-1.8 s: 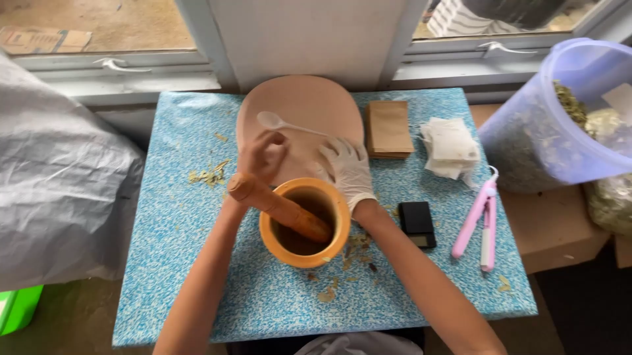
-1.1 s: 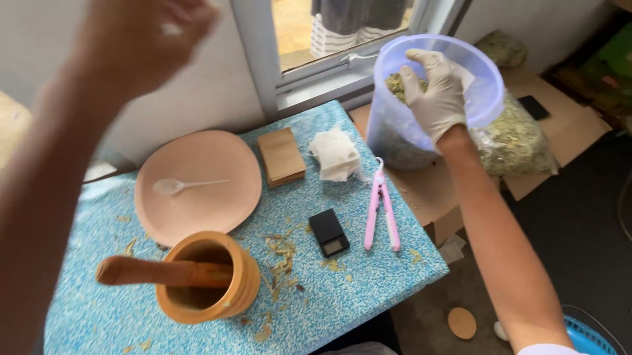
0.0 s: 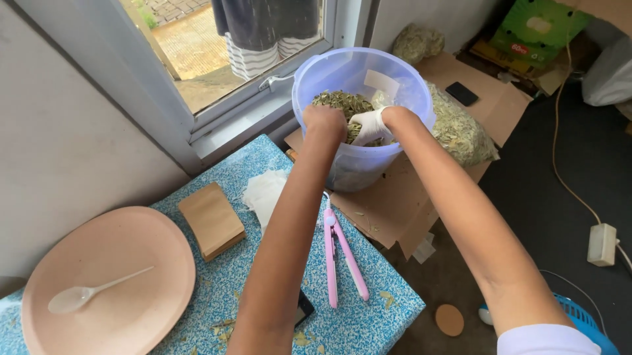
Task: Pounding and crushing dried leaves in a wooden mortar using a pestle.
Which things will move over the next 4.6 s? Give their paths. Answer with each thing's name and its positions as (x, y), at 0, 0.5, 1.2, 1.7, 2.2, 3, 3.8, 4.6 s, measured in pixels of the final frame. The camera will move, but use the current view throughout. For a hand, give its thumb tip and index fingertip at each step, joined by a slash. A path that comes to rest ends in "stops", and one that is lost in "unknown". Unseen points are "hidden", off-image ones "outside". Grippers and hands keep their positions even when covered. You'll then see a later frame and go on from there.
handful of dried leaves: hidden (350, 114) (350, 106) (352, 105) (355, 104) (384, 66) outside outside
left hand: (339, 131)/(335, 126) (336, 122)/(336, 121) (336, 116)/(338, 118) (335, 111)/(338, 107) (337, 111)/(339, 103) (324, 64)/(334, 66) outside outside
right hand: (356, 138)/(363, 113) (347, 142)/(346, 109) (350, 129)/(347, 111) (357, 121)/(351, 111) (352, 120)/(347, 111) (384, 62)/(386, 57) outside outside

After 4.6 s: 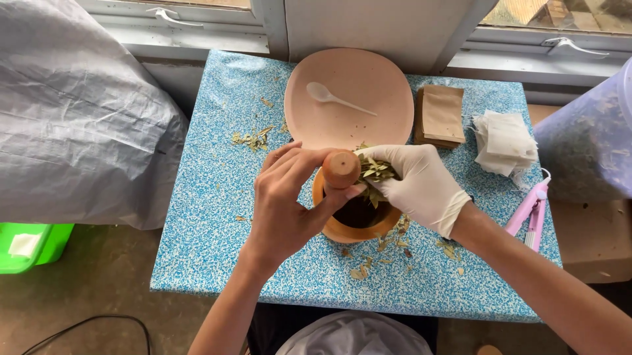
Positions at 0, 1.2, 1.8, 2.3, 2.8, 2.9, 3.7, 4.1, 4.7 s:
wooden pestle: (342, 177) (331, 176) (330, 172) (350, 214) stops
handful of dried leaves: (374, 172) (362, 194) (360, 202) (360, 202) hidden hidden hidden hidden hidden
left hand: (360, 189)/(344, 157) (349, 185)/(331, 155) (360, 191)/(302, 122) outside outside (623, 115)/(623, 98) outside outside outside
right hand: (362, 175)/(348, 160) (373, 183)/(331, 166) (351, 183)/(348, 179) (537, 116)/(537, 99) outside outside (607, 125)/(609, 125) (599, 147)/(607, 137) (604, 139)/(609, 125)

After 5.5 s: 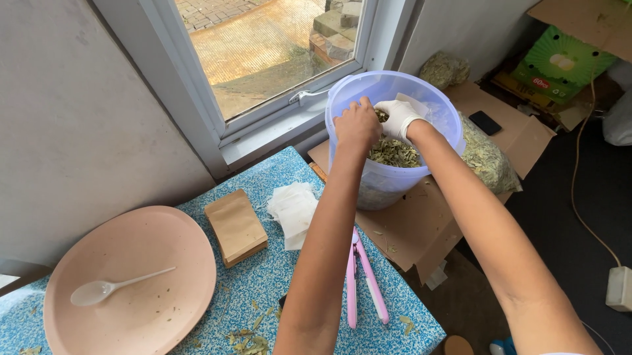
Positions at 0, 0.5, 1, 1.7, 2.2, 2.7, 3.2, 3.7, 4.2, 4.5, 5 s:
handful of dried leaves: (380, 116) (382, 111) (384, 98) (246, 144) outside outside outside hidden hidden hidden hidden
left hand: (370, 119)/(366, 111) (376, 114)/(367, 113) (389, 89)/(373, 98) (204, 89)/(246, 133) outside outside outside/(136, 336) (333, 135)/(337, 123) (362, 119)/(360, 106) (356, 133)/(352, 132) (355, 130)/(355, 131)
right hand: (377, 128)/(370, 110) (373, 119)/(372, 109) (383, 101)/(380, 95) (249, 140)/(239, 127) outside outside outside/(168, 344) (326, 161)/(330, 165) (363, 147)/(375, 130) (363, 154)/(370, 136) (360, 154)/(358, 132)

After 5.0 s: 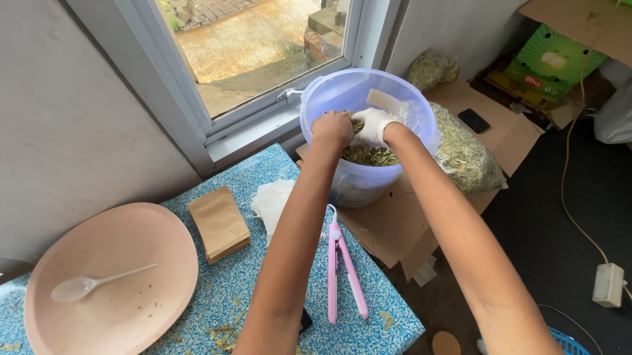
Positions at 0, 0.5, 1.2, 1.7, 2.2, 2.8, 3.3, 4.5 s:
handful of dried leaves: (355, 124) (361, 112) (363, 108) (375, 102) (310, 111) outside outside hidden
left hand: (344, 127)/(343, 128) (344, 118)/(348, 105) (346, 112)/(347, 92) (356, 88)/(366, 70) (278, 81)/(298, 97) outside outside outside
right hand: (347, 150)/(347, 128) (354, 128)/(349, 114) (350, 121)/(351, 109) (359, 115)/(358, 102) (311, 108)/(299, 99) outside outside outside

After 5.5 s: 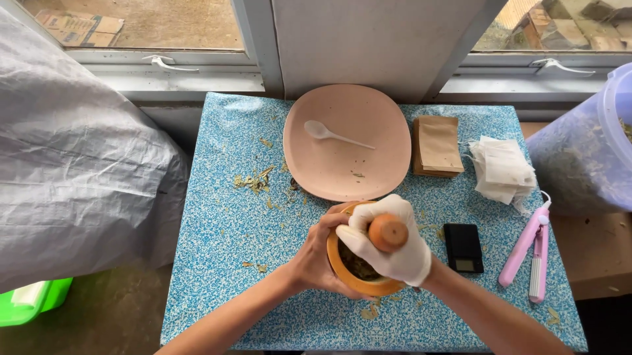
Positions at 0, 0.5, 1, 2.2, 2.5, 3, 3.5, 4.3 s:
wooden pestle: (385, 237) (417, 249) (405, 226) (399, 231) (412, 242) (429, 223) (433, 200) (408, 194)
wooden mortar: (367, 253) (371, 251) (371, 252) (370, 252) (369, 249) (379, 228) (383, 215) (380, 218)
left hand: (365, 299)/(351, 221) (364, 293)/(357, 223) (366, 298)/(357, 221) (374, 298)/(356, 220) (374, 297)/(357, 219) (387, 274)/(368, 201) (385, 259)/(370, 185) (388, 260)/(365, 178)
right hand: (339, 235)/(351, 244) (376, 245)/(393, 267) (362, 222)/(377, 241) (350, 222)/(378, 243) (366, 238)/(391, 264) (381, 208)/(398, 233) (389, 197)/(424, 222) (368, 196)/(400, 215)

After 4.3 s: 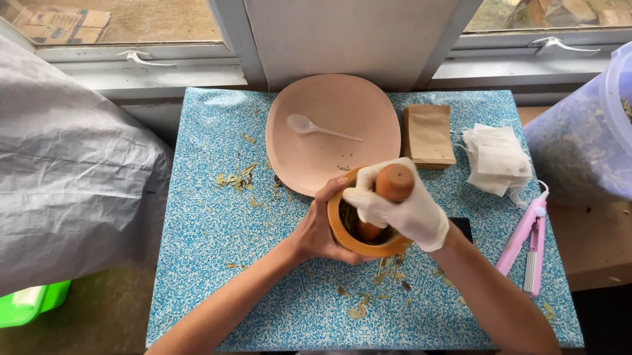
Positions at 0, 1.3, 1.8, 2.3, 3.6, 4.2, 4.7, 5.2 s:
wooden pestle: (385, 197) (394, 198) (417, 197) (407, 200) (384, 196) (393, 199) (409, 207) (406, 214)
right hand: (345, 199)/(379, 219) (353, 211)/(382, 220) (360, 198)/(385, 216) (339, 204)/(370, 220) (344, 198)/(373, 212) (346, 201)/(372, 215) (357, 223)/(381, 230) (352, 221)/(376, 234)

